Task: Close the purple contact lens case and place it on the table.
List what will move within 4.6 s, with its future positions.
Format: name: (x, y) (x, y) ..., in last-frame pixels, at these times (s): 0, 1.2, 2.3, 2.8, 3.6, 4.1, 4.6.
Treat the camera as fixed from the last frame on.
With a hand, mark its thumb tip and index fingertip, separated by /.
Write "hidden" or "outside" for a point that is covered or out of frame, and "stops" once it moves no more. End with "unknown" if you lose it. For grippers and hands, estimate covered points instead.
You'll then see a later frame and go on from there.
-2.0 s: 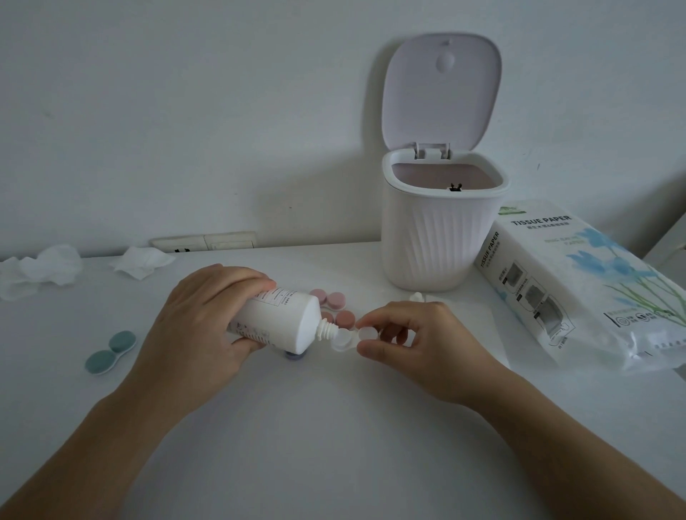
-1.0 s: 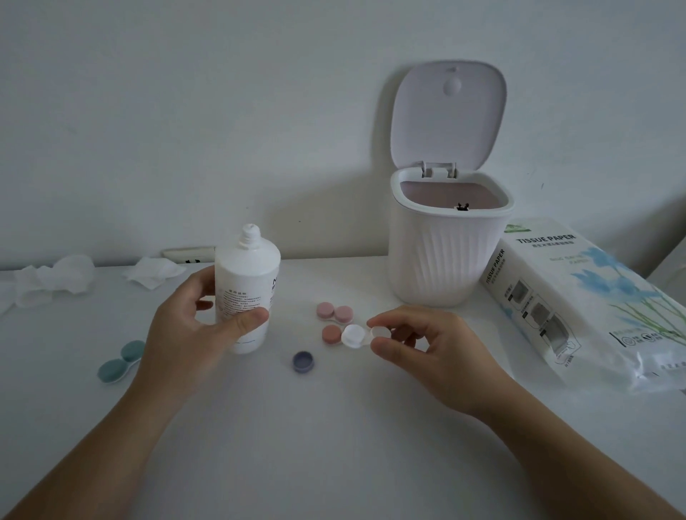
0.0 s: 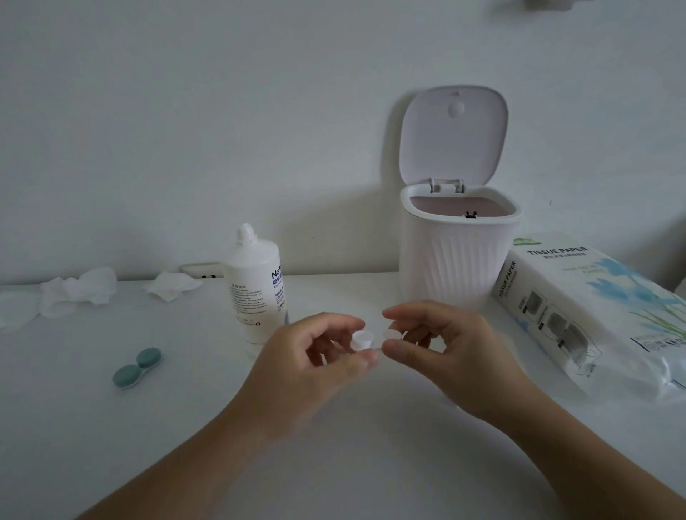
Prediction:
white base of purple lens case: (376, 339) (364, 354) (369, 348) (370, 351) (371, 355) (373, 353) (368, 347)
purple lens case cap: hidden (402, 351) (396, 320) (386, 345) (385, 352) (387, 349) (383, 342)
left hand: (376, 359)/(369, 328) (361, 375)/(366, 351) (361, 362)/(359, 353) (360, 364)/(364, 348) (360, 367)/(363, 349) (362, 368)/(364, 348) (357, 359)/(357, 344)
right hand: (390, 349)/(382, 314) (393, 355)/(395, 350) (408, 329)/(406, 313) (389, 354)/(371, 327) (379, 370)/(381, 344) (382, 372)/(374, 332) (387, 350)/(370, 330)

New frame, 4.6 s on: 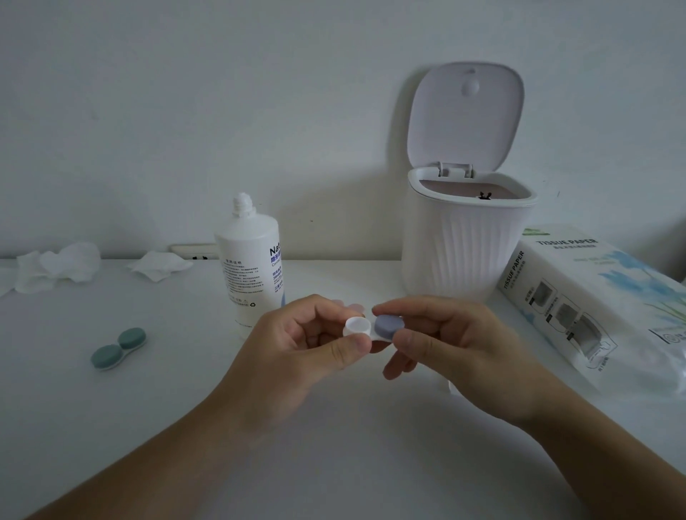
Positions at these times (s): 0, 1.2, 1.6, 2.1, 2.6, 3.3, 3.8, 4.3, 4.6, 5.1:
white base of purple lens case: (373, 330) (382, 334) (382, 335) (372, 338) (371, 345) (372, 341) (372, 343) stops
purple lens case cap: (389, 326) (397, 331) (398, 331) (390, 338) stops
purple lens case cap: hidden (310, 355) (319, 320) (354, 329) (356, 342) (357, 336) (356, 338) (358, 338) (356, 339) (354, 344)
left hand: (362, 343)/(361, 328) (327, 346)/(327, 321) (327, 324)/(342, 307) (363, 343)/(350, 322) (363, 355)/(367, 333) (366, 351)/(357, 316) (366, 356)/(351, 337) (367, 354)/(358, 338) (373, 356)/(361, 322) (369, 358)/(365, 351)
right hand: (395, 333)/(375, 313) (392, 340)/(387, 328) (392, 340)/(387, 329) (388, 348)/(379, 335) (384, 352)/(375, 338) (383, 348)/(374, 335) (383, 350)/(374, 337) (385, 351)/(376, 338) (383, 350)/(373, 337) (380, 353)/(370, 336)

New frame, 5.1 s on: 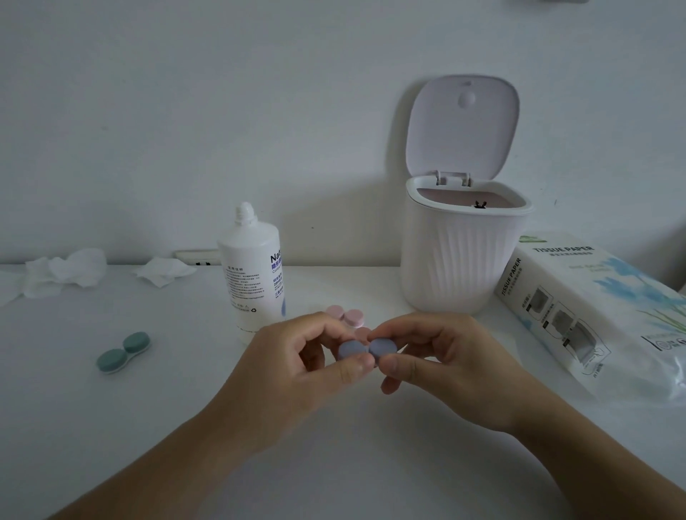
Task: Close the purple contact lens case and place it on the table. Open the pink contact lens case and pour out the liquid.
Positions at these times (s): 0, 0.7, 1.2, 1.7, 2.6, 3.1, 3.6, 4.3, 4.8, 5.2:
white base of purple lens case: (368, 353) (366, 366) (309, 362) (175, 359) stops
purple lens case cap: (383, 347) (382, 363) (325, 360) (190, 352) (186, 345) stops
purple lens case cap: (352, 350) (350, 362) (292, 355) (158, 355) stops
white base of pink lens case: (350, 341) (350, 341) (350, 341) (350, 341) (353, 354) (358, 378) (355, 388) stops
coral pink lens case cap: hidden (362, 336) (362, 336) (362, 336) (363, 347) (371, 372) (368, 382) stops
coral pink lens case cap: (341, 335) (341, 335) (341, 335) (341, 335) (342, 347) (346, 373) (345, 383) stops
left hand: (366, 363)/(362, 356) (363, 376)/(365, 364) (305, 363)/(309, 349) (187, 351)/(166, 363) (342, 355)/(334, 326) (358, 389)/(357, 369) (355, 399)/(354, 383) (358, 409)/(356, 381) stops
right hand: (376, 358)/(367, 342) (380, 371)/(361, 341) (380, 361)/(369, 337) (354, 330)/(367, 319) (346, 348)/(365, 343) (359, 382)/(374, 375) (359, 391)/(373, 385) (357, 389)/(363, 377) (372, 392)/(351, 369) (379, 404)/(343, 355)

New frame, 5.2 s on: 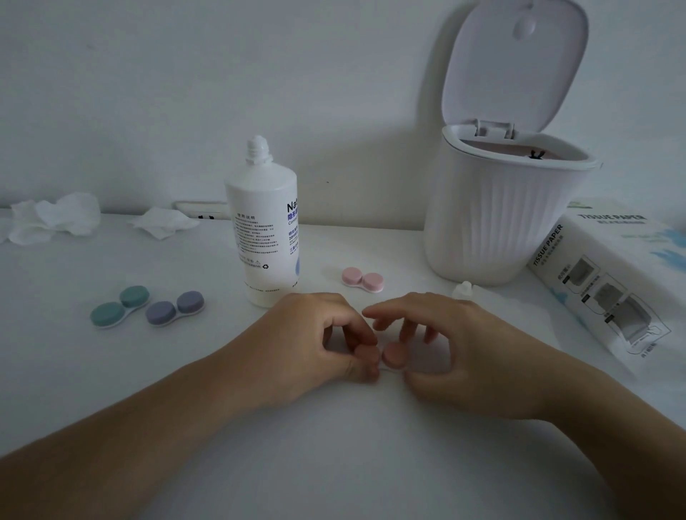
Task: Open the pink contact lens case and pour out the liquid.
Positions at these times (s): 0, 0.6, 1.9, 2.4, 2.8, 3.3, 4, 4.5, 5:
coral pink lens case cap: (394, 355) (396, 353) (408, 311) (403, 315) stops
coral pink lens case cap: (367, 355) (366, 352) (366, 354) (364, 353) (366, 353) (367, 353) (367, 353) (368, 353) (366, 332)
left hand: (381, 376)/(376, 350) (380, 374)/(379, 346) (378, 373)/(376, 351) (378, 373)/(374, 350) (376, 369)/(379, 352) (388, 390)/(379, 330) (381, 365)/(381, 331) (383, 376)/(386, 330) (382, 332)/(388, 315)
right hand: (404, 375)/(365, 321) (394, 361)/(371, 334) (403, 318)/(394, 291) (393, 369)/(388, 341) (393, 365)/(392, 348) (390, 369)/(392, 355) stops

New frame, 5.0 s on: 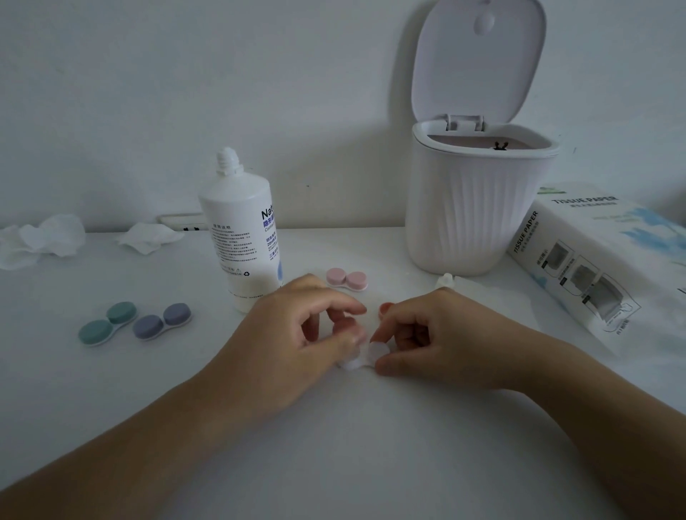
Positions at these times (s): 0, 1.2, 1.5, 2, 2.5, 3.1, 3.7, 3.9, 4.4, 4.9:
white base of pink lens case: (364, 357) (365, 355) (365, 355) (365, 355) (365, 352) (364, 313) (423, 123) (440, 106) (456, 119) (472, 113)
coral pink lens case cap: (346, 330) (330, 323) stops
folded white tissue: (498, 306) (498, 306) (498, 306) (491, 311) (485, 316) (483, 312) (487, 315) stops
left hand: (363, 329)/(367, 312) (353, 363)/(354, 329) (362, 374)/(356, 354) (360, 371)/(357, 354) (363, 369)/(356, 353) (355, 323)/(354, 317) (415, 129)/(405, 131) (435, 111)/(424, 113) (448, 125)/(454, 110) (462, 96)/(464, 118)
right hand: (374, 364)/(375, 353) (379, 363)/(375, 349) (380, 363)/(373, 349) (395, 331)/(388, 313) (474, 326)/(477, 307) (485, 316)/(485, 323) (490, 311)/(485, 320) (492, 310)/(486, 318) stops

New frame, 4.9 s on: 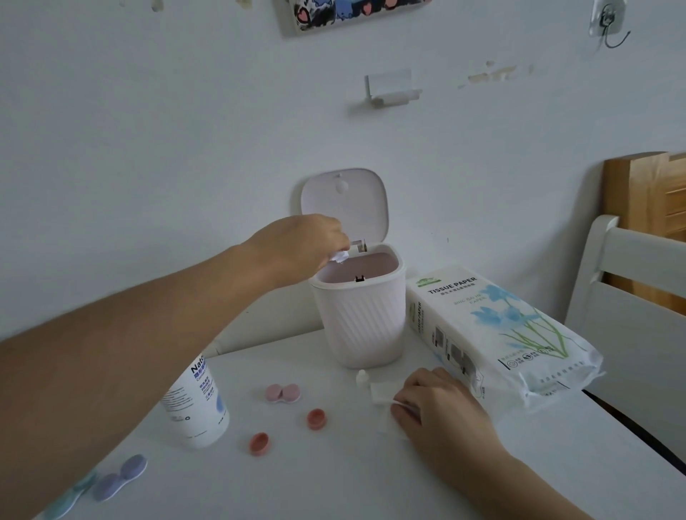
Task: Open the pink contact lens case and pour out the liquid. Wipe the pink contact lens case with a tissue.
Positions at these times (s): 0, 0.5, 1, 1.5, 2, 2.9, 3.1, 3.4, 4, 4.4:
white base of pink lens case: (340, 255) hidden hidden hidden (276, 277) (265, 395) (264, 402) (264, 429) (266, 418) (266, 411)
folded white tissue: (390, 402) (389, 402) (390, 403) (390, 404) (400, 388) (269, 416) (271, 435) (277, 430) (277, 426) (276, 456)
left hand: (329, 248)/(337, 258) (320, 244)/(331, 256) (318, 247)/(337, 256) (321, 256)/(331, 264) (270, 291)/(267, 275) (266, 410)/(267, 385) (268, 414)/(269, 387) (283, 435)/(265, 427) (284, 426)/(268, 419) (266, 420)/(270, 396)
right hand: (389, 396)/(393, 399) (390, 396)/(393, 399) (391, 396)/(393, 400) (392, 395)/(393, 400) (405, 383)/(408, 392) (278, 389)/(270, 402) (278, 404)/(280, 425) (286, 399)/(282, 420) (290, 392)/(281, 418) (272, 420)/(285, 440)

